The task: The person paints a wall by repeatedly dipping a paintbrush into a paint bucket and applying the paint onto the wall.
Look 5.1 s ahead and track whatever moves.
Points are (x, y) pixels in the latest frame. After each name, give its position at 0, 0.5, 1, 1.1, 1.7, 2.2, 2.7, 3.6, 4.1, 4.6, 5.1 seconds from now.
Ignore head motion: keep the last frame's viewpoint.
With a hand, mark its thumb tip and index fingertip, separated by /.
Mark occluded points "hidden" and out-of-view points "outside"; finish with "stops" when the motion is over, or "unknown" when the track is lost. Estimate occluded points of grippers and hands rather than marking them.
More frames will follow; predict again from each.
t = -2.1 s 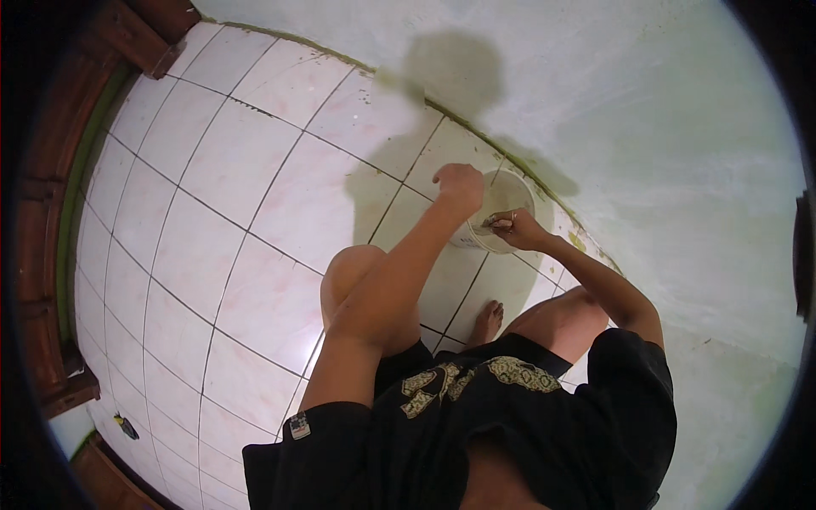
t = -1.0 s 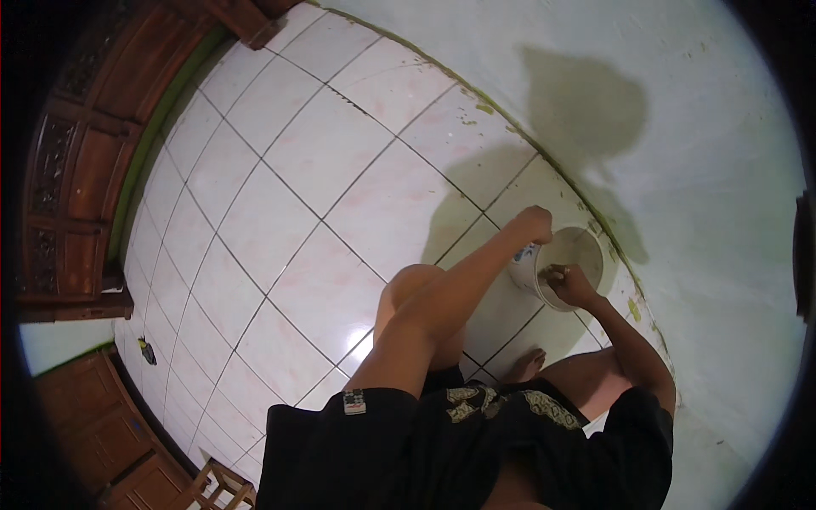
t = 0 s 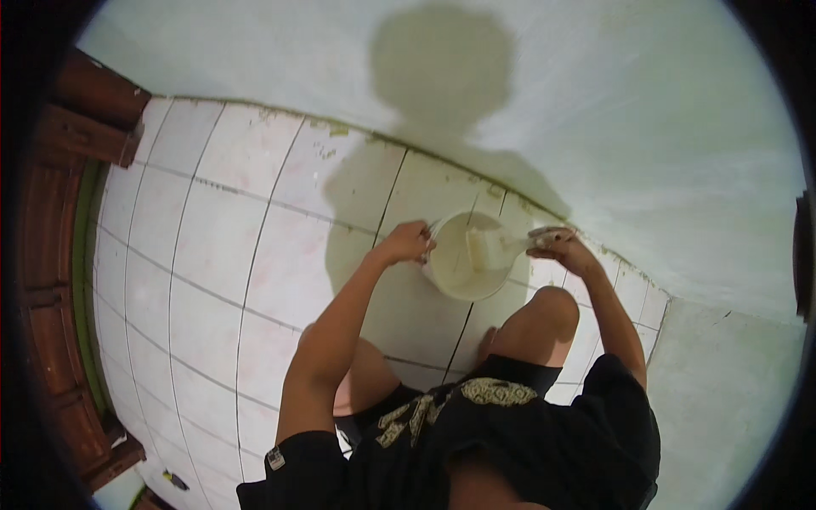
white paint bucket: (465, 255) (381, 236) (298, 214) (288, 222) stops
wide paintbrush: (504, 247) (444, 221) (351, 198) (349, 197) (322, 193) outside hidden hidden hidden hidden hidden
left hand: (435, 243)/(427, 239) (347, 227)/(340, 227) (290, 219)/(290, 221) (289, 221)/(289, 226) (274, 251)/(273, 251) (267, 292)/(254, 282) stops
right hand: (544, 239)/(532, 233) (503, 205)/(480, 206) (402, 187)/(389, 187) (389, 190)/(379, 187) (362, 182)/(348, 176) outside unknown

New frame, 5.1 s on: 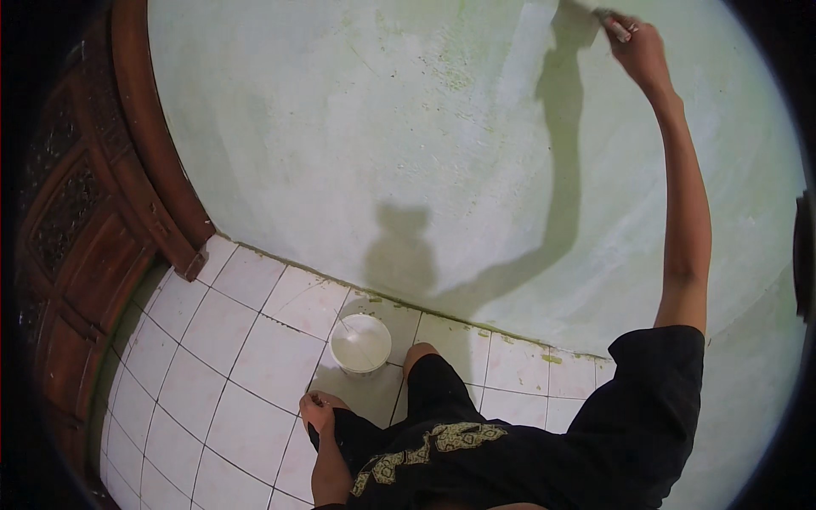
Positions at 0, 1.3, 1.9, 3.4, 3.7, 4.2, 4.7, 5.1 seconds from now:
wide paintbrush: (590, 20) (571, 1) hidden (554, 92) (377, 320) (356, 355) (375, 339) (381, 333)
right hand: (607, 29)/(600, 20) (596, 40)/(589, 26) (626, 0)/outside (572, 113)/(568, 99) (398, 316)/(395, 312) (358, 353)/(359, 353) (389, 335)/(391, 332) (403, 327)/(400, 326)

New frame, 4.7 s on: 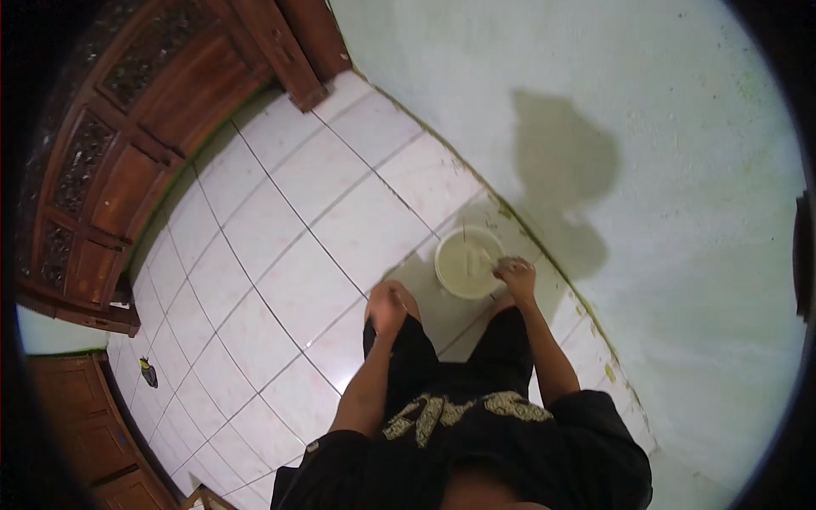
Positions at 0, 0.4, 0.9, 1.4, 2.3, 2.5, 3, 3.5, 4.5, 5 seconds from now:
wide paintbrush: (482, 263) (493, 262) (492, 265) (487, 262) (509, 224) (695, 98) hidden hidden hidden hidden
right hand: (498, 267)/(501, 264) (519, 270)/(515, 266) (516, 272)/(513, 271) (507, 272)/(505, 271) (544, 246)/(538, 243) (735, 160)/(725, 143) unknown

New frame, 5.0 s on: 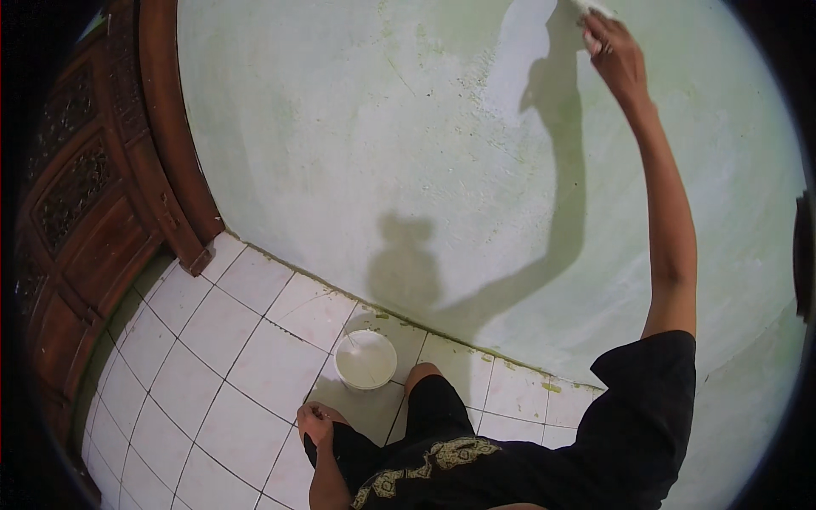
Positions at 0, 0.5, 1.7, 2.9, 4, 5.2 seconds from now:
wide paintbrush: (592, 11) hidden (576, 126) (583, 140) (605, 121) (628, 20)
right hand: (594, 39)/(586, 26) (610, 14)/(607, 9) (605, 140)/(601, 135) (600, 166)/(594, 159) (629, 125)/(624, 121) (640, 18)/(637, 13)

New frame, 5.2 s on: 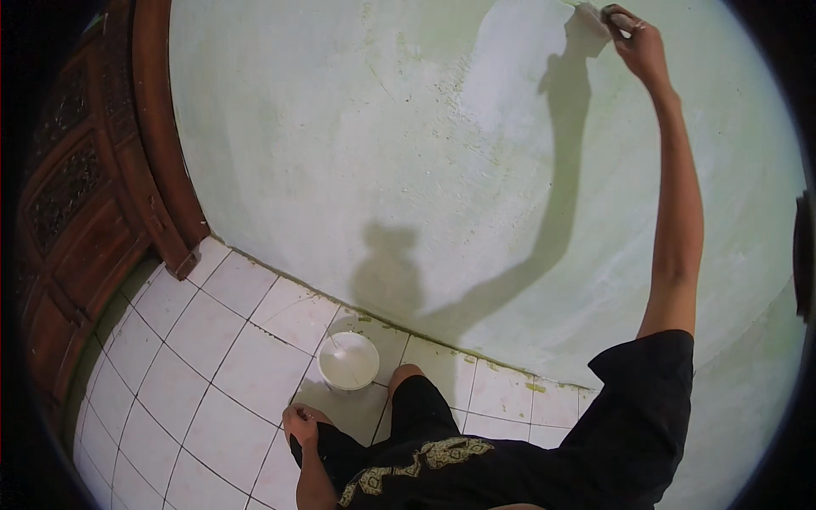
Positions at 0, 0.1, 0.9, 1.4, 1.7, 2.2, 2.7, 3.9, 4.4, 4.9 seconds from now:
wide paintbrush: (595, 27) (575, 25) outside (472, 137) outside (455, 114) (492, 1) (466, 40) (441, 76) outside
right hand: (607, 23)/(605, 20) (572, 52)/(567, 43) outside (484, 146)/(477, 141) outside (472, 113)/(468, 113) (489, 19)/(478, 14) (486, 29)/(481, 26) (455, 91)/(439, 87) outside

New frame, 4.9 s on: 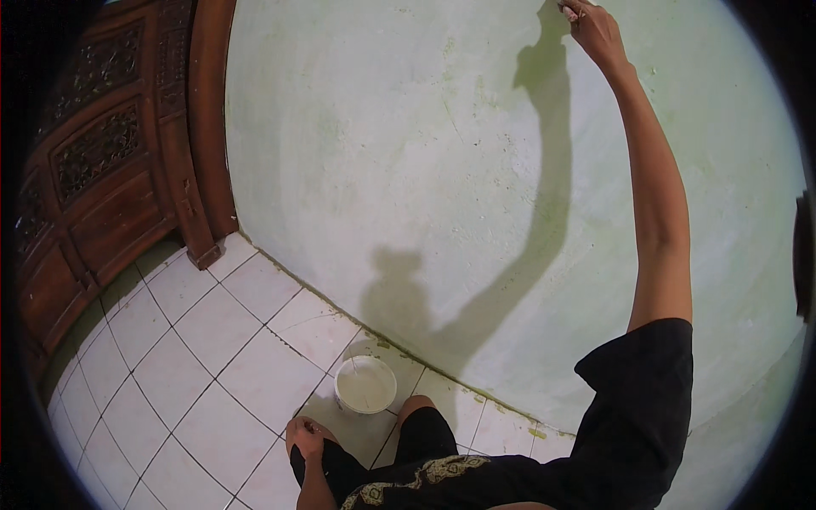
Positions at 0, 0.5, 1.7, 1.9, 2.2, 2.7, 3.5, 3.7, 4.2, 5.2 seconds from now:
wide paintbrush: (570, 8) (510, 111) (480, 96) (464, 126) (500, 37) (502, 64) (527, 37) (504, 95) (565, 16) (625, 63)
right hand: (569, 15)/(564, 7) (521, 106)/(519, 101) (479, 113)/(468, 107) (475, 121)/(468, 114) (492, 58)/(487, 51) (505, 56)/(503, 53) (523, 41)/(523, 40) (511, 109)/(506, 109) (565, 18)/(562, 15) (630, 82)/(624, 75)

